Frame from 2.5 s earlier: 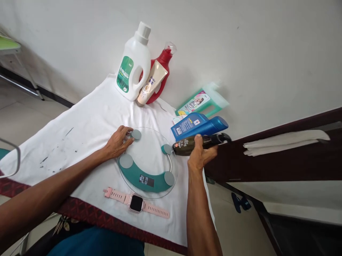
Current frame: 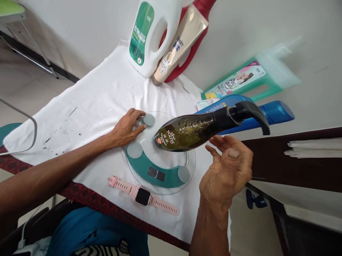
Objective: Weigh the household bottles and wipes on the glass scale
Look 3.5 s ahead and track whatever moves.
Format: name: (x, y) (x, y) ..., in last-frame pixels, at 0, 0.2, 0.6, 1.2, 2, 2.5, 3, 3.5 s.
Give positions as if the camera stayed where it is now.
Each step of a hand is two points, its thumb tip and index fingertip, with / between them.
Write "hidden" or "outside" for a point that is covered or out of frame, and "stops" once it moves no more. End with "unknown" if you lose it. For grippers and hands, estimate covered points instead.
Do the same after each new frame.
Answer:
dark olive pump bottle: (199, 130) (198, 131) (193, 73) (157, 65) (162, 60) stops
blue plastic bottle: (243, 114) (243, 114) (243, 114) (243, 114) (237, 115) (270, 122) (206, 133) (219, 131)
right hand: (230, 147)/(225, 138) (208, 117)/(210, 110) (202, 37)/(196, 53) (161, 46)/(175, 44) (253, 103)/(263, 108) (310, 104)/(317, 108) (225, 128)/(229, 128) (265, 175)/(222, 153)

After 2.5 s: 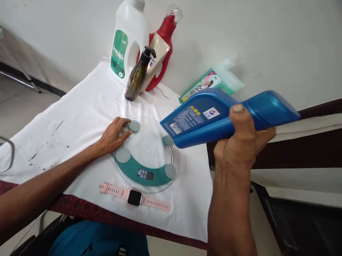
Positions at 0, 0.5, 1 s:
blue plastic bottle: (219, 118) (178, 131) (190, 129)
right hand: (233, 104)/(239, 106) (186, 126)/(191, 126) (225, 159)/(195, 147)

